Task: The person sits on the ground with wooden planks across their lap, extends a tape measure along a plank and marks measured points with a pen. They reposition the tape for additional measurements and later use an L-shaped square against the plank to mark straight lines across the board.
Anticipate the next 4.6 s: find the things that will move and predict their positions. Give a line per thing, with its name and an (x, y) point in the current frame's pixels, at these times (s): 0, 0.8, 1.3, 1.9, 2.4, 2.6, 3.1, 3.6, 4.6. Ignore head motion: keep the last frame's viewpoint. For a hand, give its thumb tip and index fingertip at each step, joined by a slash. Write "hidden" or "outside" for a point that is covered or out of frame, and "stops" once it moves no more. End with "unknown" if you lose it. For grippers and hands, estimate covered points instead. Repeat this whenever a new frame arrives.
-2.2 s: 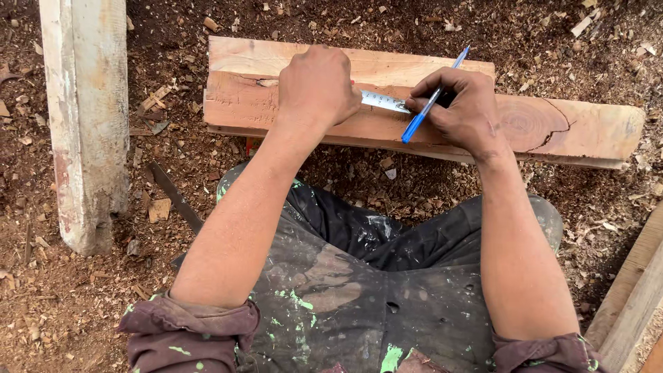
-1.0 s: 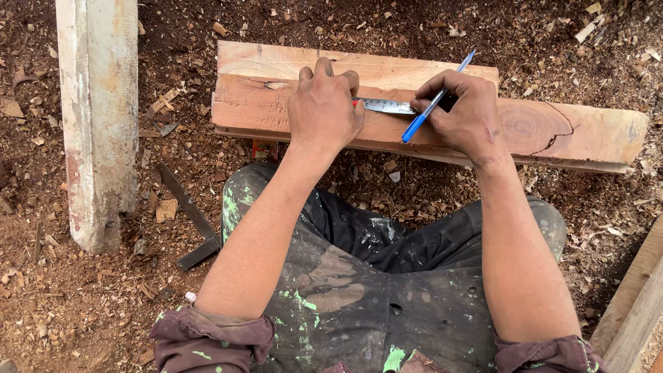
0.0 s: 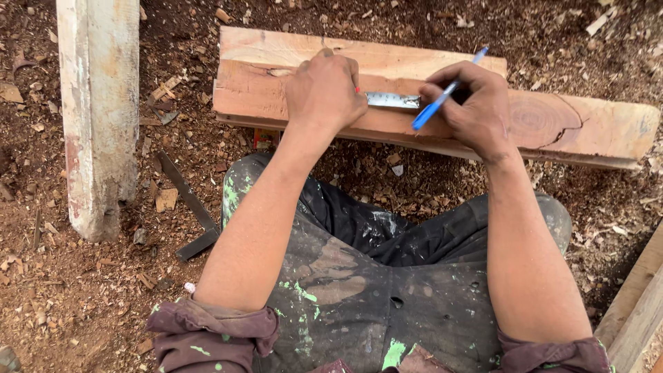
red and black tape measure: (373, 98) (376, 100) (376, 100) (369, 96) (311, 76) (292, 117) (282, 125) (297, 118) (292, 116)
blue ballpoint pen: (450, 90) (431, 119) (417, 123) (477, 110) (431, 112) (430, 111) (439, 112) (485, 95) (430, 110)
left hand: (348, 97)/(348, 91) (356, 99)/(350, 83) (357, 102)/(349, 81) (354, 97)/(347, 92) (322, 79)/(306, 79) (307, 111)/(293, 111) (298, 122)/(285, 119) (308, 116)/(292, 115) (305, 114)/(291, 112)
right hand: (432, 86)/(434, 84) (387, 108)/(392, 104) (379, 110)/(386, 109) (424, 89)/(426, 95) (400, 108)/(399, 100) (394, 105)/(393, 98) (407, 105)/(404, 106) (456, 77)/(445, 70) (393, 99)/(393, 97)

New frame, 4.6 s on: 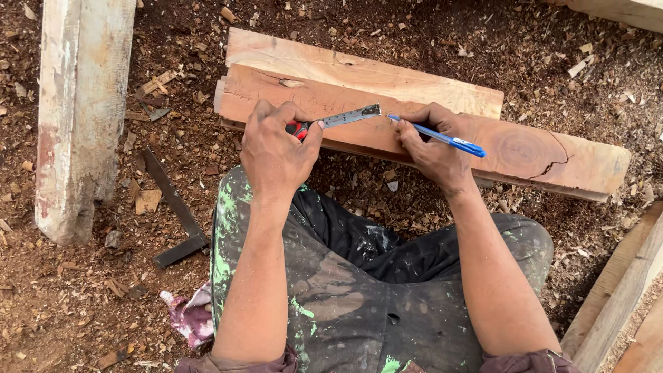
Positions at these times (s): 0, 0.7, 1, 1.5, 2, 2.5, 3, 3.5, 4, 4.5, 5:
red and black tape measure: (304, 128) (305, 129) (308, 129) (321, 119) (385, 122) stops
blue ballpoint pen: (436, 135) (435, 144) (441, 134) (438, 147) (480, 130) (467, 132) stops
left hand: (317, 128)/(303, 124) (319, 130)/(306, 127) (320, 129)/(306, 126) (332, 119)/(318, 117) (377, 122)/(367, 114) (376, 123)/(367, 116) (375, 122)/(365, 115) (372, 122)/(362, 114) (374, 125)/(366, 115) stops
right hand: (401, 121)/(401, 119) (399, 136)/(402, 138) (405, 123)/(406, 127) (403, 135)/(404, 136) (442, 128)/(446, 120) (433, 131)/(440, 126) stops

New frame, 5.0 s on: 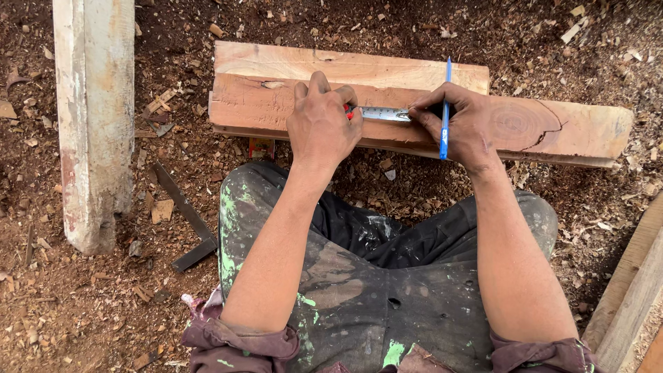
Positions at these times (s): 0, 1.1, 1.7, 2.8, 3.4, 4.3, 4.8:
blue ballpoint pen: (445, 110) (442, 110) (443, 108) (416, 137) (417, 135) (418, 135) (421, 131)
right hand: (413, 113)/(420, 109) (411, 111)/(419, 109) (411, 111)/(418, 109) (391, 124)/(389, 114) (385, 122)/(392, 121) stops

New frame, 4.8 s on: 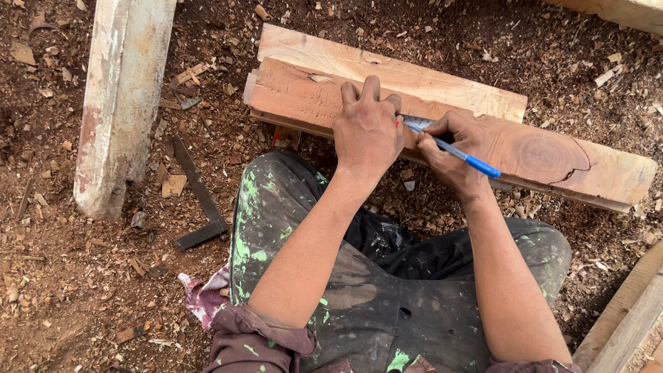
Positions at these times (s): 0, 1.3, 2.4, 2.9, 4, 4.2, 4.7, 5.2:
red and black tape measure: (408, 121) (408, 122) (272, 219) (252, 112) (339, 215) (335, 239) (352, 273) (359, 275)
blue ballpoint pen: (454, 150) (600, 160) (483, 176) (497, 164) (547, 244) (418, 279) (422, 299) (403, 292)
left hand: (400, 121)/(388, 113) (398, 123)/(388, 114) (285, 217)/(281, 209) (258, 112)/(251, 105) (341, 222)/(343, 216) (348, 239)/(346, 229) (343, 253)/(356, 251) (353, 253)/(361, 243)
right hand: (423, 134)/(430, 136) (539, 113)/(540, 127) (458, 149)/(458, 138) (472, 133)/(470, 129) (554, 195)/(526, 161) (391, 256)/(391, 229) (401, 270)/(392, 257) (382, 272)/(382, 250)

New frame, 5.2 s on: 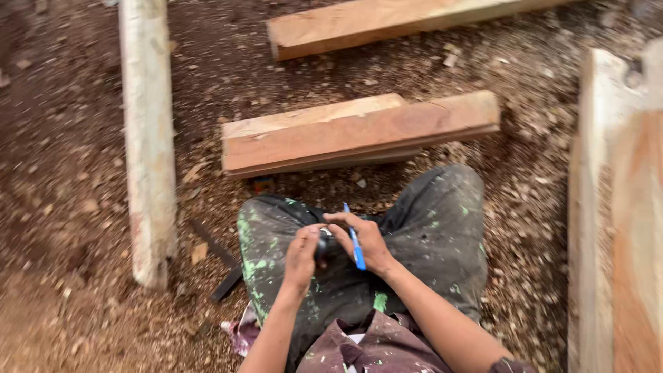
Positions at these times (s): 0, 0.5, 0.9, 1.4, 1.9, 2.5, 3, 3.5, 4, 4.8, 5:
red and black tape measure: (324, 243) (337, 231) (338, 203) (347, 153) (339, 147) (369, 152) (387, 146) (433, 111) (438, 113) (445, 112) (445, 111)
blue ballpoint pen: (353, 238) (379, 211) (359, 212) (388, 154) (365, 140) (411, 133) (425, 122) (416, 127) (406, 119) stops
left hand: (318, 232)/(324, 226) (335, 236)/(330, 224) (335, 204)/(336, 209) (259, 153)/(264, 157) (254, 147)/(258, 149) (282, 149)/(280, 163) (388, 163)/(379, 134) (395, 164)/(381, 128) (390, 164)/(376, 131) (380, 154)/(376, 128) (381, 153)/(376, 128)
right hand: (331, 229)/(327, 216) (349, 224)/(350, 208) (336, 215)/(334, 193) (371, 149)/(378, 146) (350, 135)/(363, 131) (396, 136)/(411, 127) (407, 132)/(426, 121) (394, 111)/(385, 113) (382, 127)/(382, 124) stops

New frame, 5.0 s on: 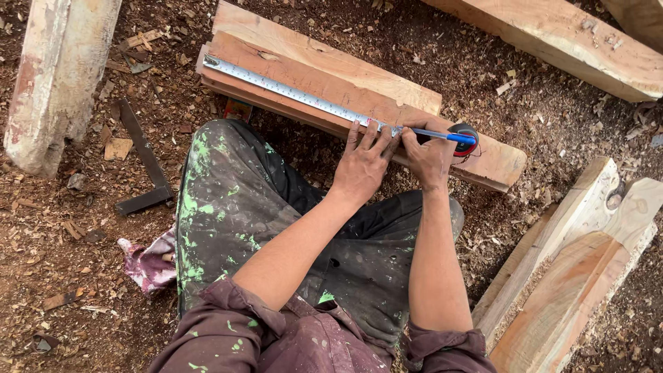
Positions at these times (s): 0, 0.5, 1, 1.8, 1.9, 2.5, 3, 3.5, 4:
red and black tape measure: (463, 140) (462, 133) (428, 168) (470, 194) (474, 197) (470, 228) stops
blue ballpoint pen: (439, 135) (459, 143) (439, 183) (407, 336) (404, 350) (438, 359) (375, 214) (376, 175) (371, 178)
L-shaped metal try square: (147, 159) (147, 159) (147, 159) (147, 159) (147, 159) (70, 204) (370, 116) (376, 108) (374, 110)
left hand: (388, 157)/(399, 128) (382, 157)/(405, 126) (377, 179)/(385, 144) (161, 197)/(146, 176) (162, 194)/(151, 171) (92, 221)/(96, 205) (353, 167)/(355, 145) (356, 161)/(397, 99) (355, 156)/(397, 105)
right hand: (404, 125)/(405, 124) (421, 114)/(420, 109) (421, 176)/(429, 153) unknown

